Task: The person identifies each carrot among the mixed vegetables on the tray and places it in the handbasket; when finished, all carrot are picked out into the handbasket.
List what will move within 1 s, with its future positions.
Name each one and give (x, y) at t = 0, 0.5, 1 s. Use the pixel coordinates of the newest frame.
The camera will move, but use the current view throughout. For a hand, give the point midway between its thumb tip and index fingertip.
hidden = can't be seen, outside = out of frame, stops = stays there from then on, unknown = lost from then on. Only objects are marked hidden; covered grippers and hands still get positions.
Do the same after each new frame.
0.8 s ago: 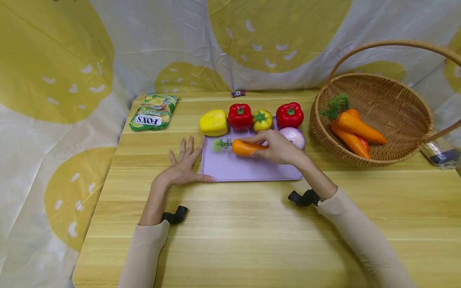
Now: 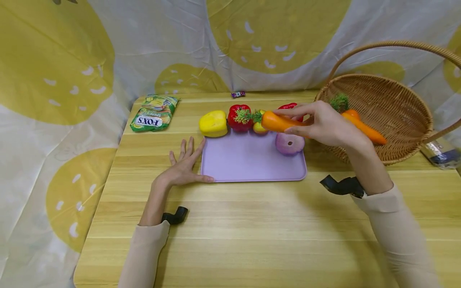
orange carrot with green leaves: (281, 123) (328, 94) (357, 91)
right hand: (277, 123) (325, 92) (355, 86)

